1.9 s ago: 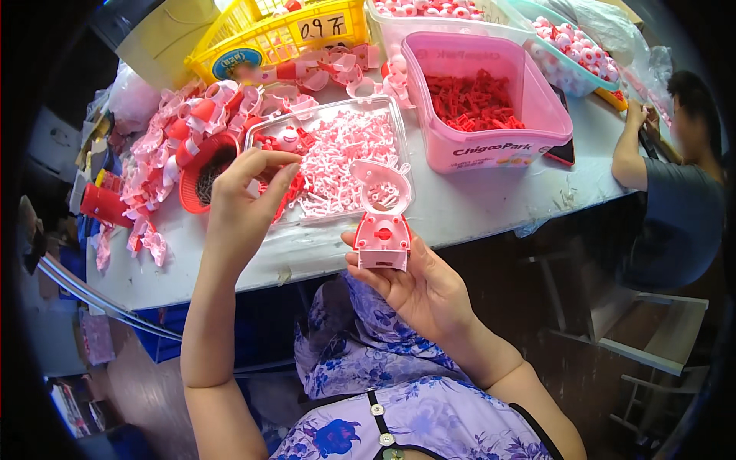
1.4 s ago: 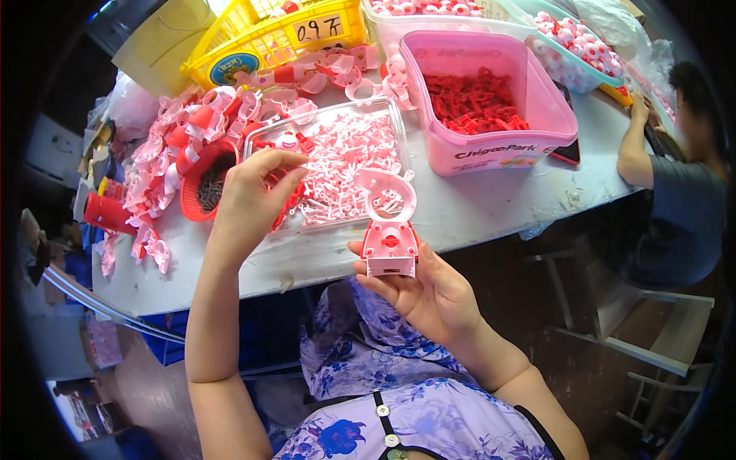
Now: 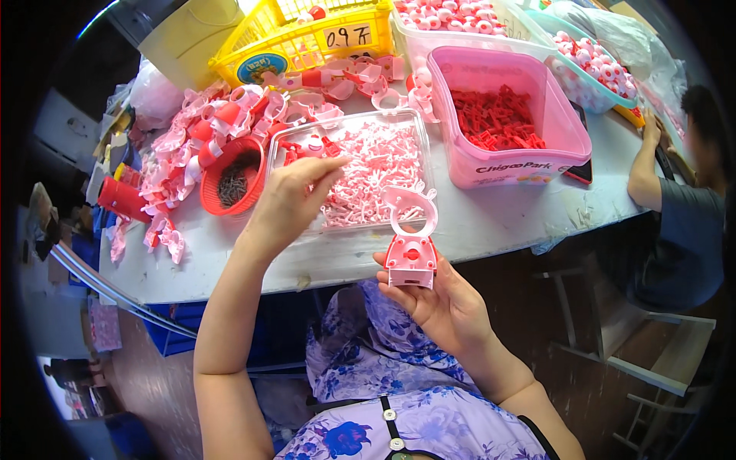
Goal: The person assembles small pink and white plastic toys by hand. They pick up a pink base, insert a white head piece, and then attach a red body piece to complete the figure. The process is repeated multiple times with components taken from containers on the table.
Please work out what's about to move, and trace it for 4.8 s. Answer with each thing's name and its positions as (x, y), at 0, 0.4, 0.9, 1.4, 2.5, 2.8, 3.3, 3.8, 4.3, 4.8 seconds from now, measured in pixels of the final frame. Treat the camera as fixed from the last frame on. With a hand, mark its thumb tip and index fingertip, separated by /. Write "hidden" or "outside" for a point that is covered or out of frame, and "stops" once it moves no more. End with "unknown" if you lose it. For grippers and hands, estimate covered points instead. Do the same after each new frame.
pink and red toy front shell with ring opening: (412, 244) (404, 245) (406, 250) (389, 252) (354, 265) (356, 268) (366, 268) (344, 275) (357, 281) (323, 299)
pale pink ball head with red stem: (313, 144) (313, 146) (294, 142) (233, 289) (254, 306) (251, 308) (245, 310) (247, 304) (245, 310) (240, 308)
left hand: (335, 179)/(343, 162) (319, 155)/(315, 135) (295, 151)/(291, 124) (245, 294)/(230, 278) (264, 310)/(245, 301) (260, 311)/(245, 303) (241, 314)/(237, 299) (241, 306)/(239, 296) (251, 310)/(235, 299) (223, 308)/(236, 296)
right hand: (444, 257)/(404, 236) (434, 259)/(397, 237) (435, 262)/(399, 240) (419, 260)/(384, 243) (391, 271)/(347, 263) (390, 273)/(348, 266) (399, 273)/(359, 261) (374, 276)/(337, 265) (385, 286)/(350, 275) (345, 303)/(317, 289)

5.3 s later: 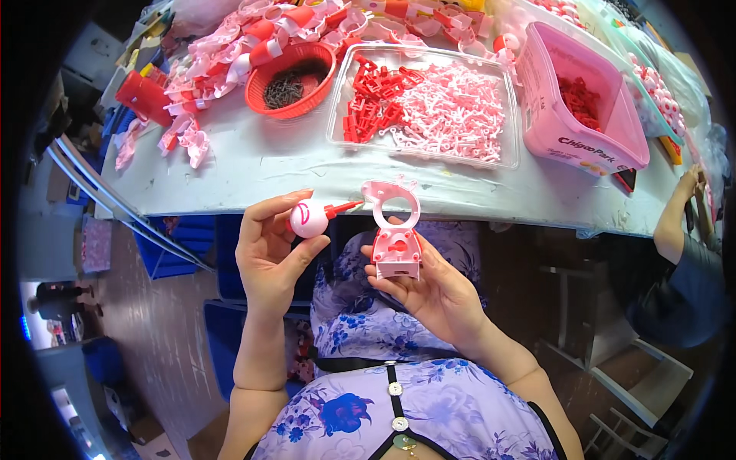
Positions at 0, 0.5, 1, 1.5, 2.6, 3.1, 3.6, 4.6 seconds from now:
pink and red toy front shell with ring opening: (397, 236) (395, 245) (394, 254) (397, 255) (412, 232) (465, 227) (459, 213) (410, 203)
pale pink ball head with red stem: (308, 219) (367, 214) (387, 219) (388, 219) (408, 201) (466, 198) (459, 183) (414, 172)
left hand: (326, 242)/(291, 194) (364, 248)/(360, 192) (382, 244)/(394, 197) (385, 241)/(399, 197) (393, 249)/(402, 233) (406, 118)/(407, 110) (418, 105)/(415, 98) (388, 194)/(380, 195)
right hand: (428, 248)/(392, 223) (424, 254)/(386, 227) (426, 254)/(378, 236) (428, 252)/(392, 230) (440, 237)/(406, 218) (495, 238)/(457, 218) (490, 226)/(450, 206) (447, 215)/(411, 192)

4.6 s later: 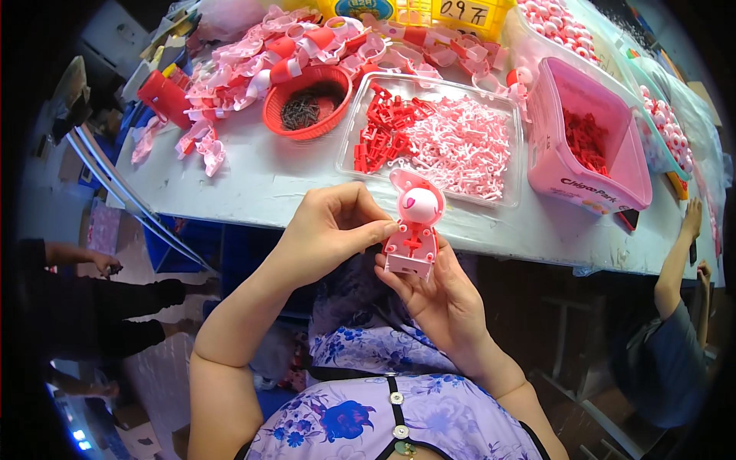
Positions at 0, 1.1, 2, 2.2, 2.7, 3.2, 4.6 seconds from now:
pink and red toy front shell with ring opening: (413, 235) (454, 235) (408, 221) (409, 239) (417, 238) (416, 250) (440, 216)
pale pink ball head with red stem: (419, 206) (456, 205) (407, 180) (407, 194) hidden hidden (446, 185)
small pink toy arm: (391, 227) hidden hidden hidden hidden hidden (411, 210)
small pink toy arm: hidden hidden (429, 202) (433, 219) hidden hidden (470, 220)
left hand: (392, 226)/(385, 226) (459, 126)/(456, 122) (396, 216)/(418, 202) (393, 232)/(417, 220) (397, 244)/(415, 226) (397, 244)/(394, 229) (305, 104)/(308, 101)
right hand: (446, 250)/(414, 224) (485, 249)/(451, 220) (445, 219)/(403, 207) (444, 232)/(404, 221) (448, 238)/(412, 225) (444, 242)/(408, 212) (471, 235)/(429, 208)

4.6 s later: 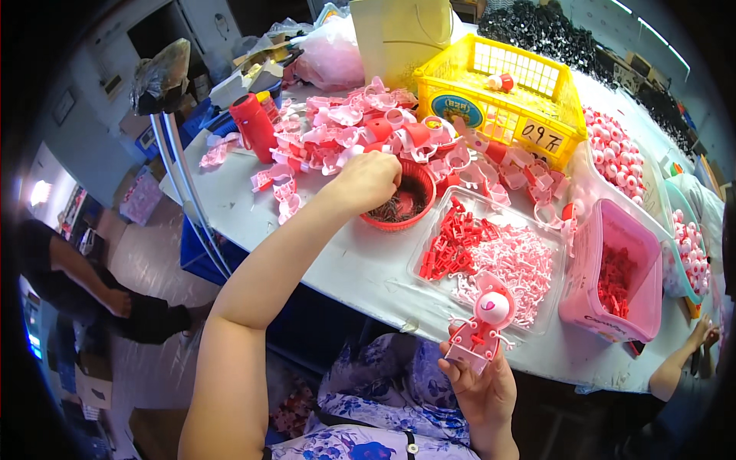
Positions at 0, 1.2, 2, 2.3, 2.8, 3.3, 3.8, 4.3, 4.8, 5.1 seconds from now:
pink and red toy front shell with ring opening: (481, 331) (460, 340) (467, 347) (474, 333) (461, 333) (467, 338) (469, 329) (477, 342) (469, 342) (452, 340)
pale pink ball head with red stem: (492, 307) (470, 318) (479, 323) (485, 308) (473, 305) (478, 309) (483, 308) (496, 321) (487, 320) (470, 320)
pink and red toy back shell: (289, 204) (289, 204) (289, 204) (289, 204) (289, 204) (289, 204) (289, 204) (289, 204) (299, 197) (318, 236)
small pink toy arm: (459, 321) (439, 332) (447, 335) (453, 321) (453, 318) (452, 316) (452, 313) (462, 321) (454, 321) (437, 323)
small pink toy arm: (504, 339) (483, 351) (490, 354) (496, 339) (482, 336) (485, 341) (489, 339) (498, 353) (489, 353) (473, 352)
small dark metal spring: hidden hidden hidden hidden hidden hidden (462, 339) (469, 352) (460, 351) (444, 350)
left hand: (387, 190)/(390, 188) (396, 191)/(395, 186) (406, 190)/(404, 184) (404, 186)/(405, 182) (451, 342)/(478, 332) (459, 345)/(483, 336) (311, 229)/(315, 211) (348, 255)/(347, 245) (291, 217)/(286, 210) (295, 207)/(309, 205)
right hand: (502, 353)/(473, 321) (478, 362)/(458, 329) (487, 366)/(465, 332) (499, 345)/(464, 323) (480, 347)/(462, 317) (483, 350)/(464, 320) (487, 350)/(455, 318) (491, 367)/(464, 327) (479, 367)/(455, 326) (463, 367)/(439, 324)

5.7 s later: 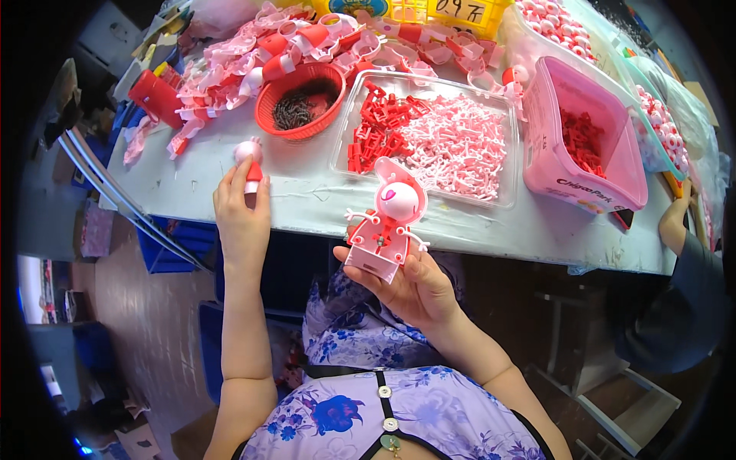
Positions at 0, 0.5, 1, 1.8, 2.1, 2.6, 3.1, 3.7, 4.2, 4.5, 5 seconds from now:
pink and red toy front shell with ring opening: (384, 232) (388, 232) (380, 228) (391, 226) (390, 220) (377, 204) (376, 201) (390, 210) (382, 231) (390, 232) (399, 230)
pale pink ball head with red stem: (397, 201) (401, 202) (396, 199) (409, 201) (410, 196) (378, 181) (379, 177) (408, 179) (401, 201) (407, 203) (417, 203)
pink and red toy back shell: (250, 163) (250, 167) (249, 186) (311, 184) (358, 198) (327, 180) (338, 176) (287, 180) (291, 175) stops
small pink toy arm: (359, 215) (362, 214) (357, 209) (371, 206) (374, 199) hidden hidden (366, 189) (355, 209) (363, 206) (373, 205)
small pink toy arm: (414, 238) (415, 239) (408, 239) (416, 241) (409, 237) (362, 228) (364, 223) (421, 223) (409, 247) (409, 247) (417, 247)
left hand: (266, 181)/(248, 158) (263, 187)/(244, 165) (261, 232)/(219, 188) (314, 250)/(267, 180) (357, 267)/(307, 187) (311, 250)/(288, 174) (330, 244)/(298, 174) (293, 209)/(275, 181) (340, 263)/(345, 238) (350, 259)/(363, 238) (360, 253)/(374, 236)
right hand: (411, 254)/(363, 220) (410, 255)/(368, 217) (401, 256)/(363, 209) (408, 259)/(377, 202) (399, 252)/(380, 201) (358, 251)/(373, 186) (357, 244)/(372, 185) (410, 239)/(374, 195) (397, 268)/(369, 211) (395, 266)/(379, 206) (402, 266)/(388, 202)

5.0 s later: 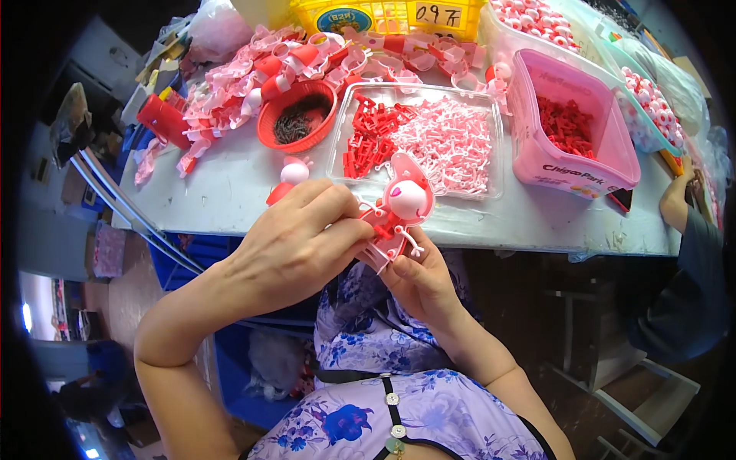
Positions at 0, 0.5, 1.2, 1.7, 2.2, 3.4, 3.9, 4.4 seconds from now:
pink and red toy front shell with ring opening: (392, 227) (395, 225) (389, 229) (383, 227) (385, 229) (360, 219) (324, 210) (328, 207)
pale pink ball head with red stem: (407, 200) (408, 198) (399, 203) (396, 201) (396, 203) (376, 195) (317, 186) (320, 182)
pink and red toy back shell: (291, 181) (291, 181) (291, 181) (291, 181) (291, 181) (282, 202) (259, 188) (272, 185)
small pink toy arm: (367, 205) (374, 205) (367, 209) (361, 211) hidden (343, 200) hidden hidden
small pink toy arm: (411, 242) (414, 238) (406, 246) (405, 241) (401, 243) (379, 234) (311, 237) (312, 231)
left hand: (356, 250)/(367, 232) (352, 254)/(375, 228) (356, 247)/(360, 229) (340, 246)/(350, 232) (349, 249)/(365, 237) (295, 248)/(256, 203) (261, 256)/(242, 191) (271, 254)/(249, 191)
right hand: (396, 259)/(382, 203) (401, 253)/(382, 209) (393, 261)/(373, 211) (395, 255)/(370, 210) (389, 258)/(367, 211) (363, 248)/(353, 202) (309, 261)/(321, 191) (312, 257)/(324, 191)

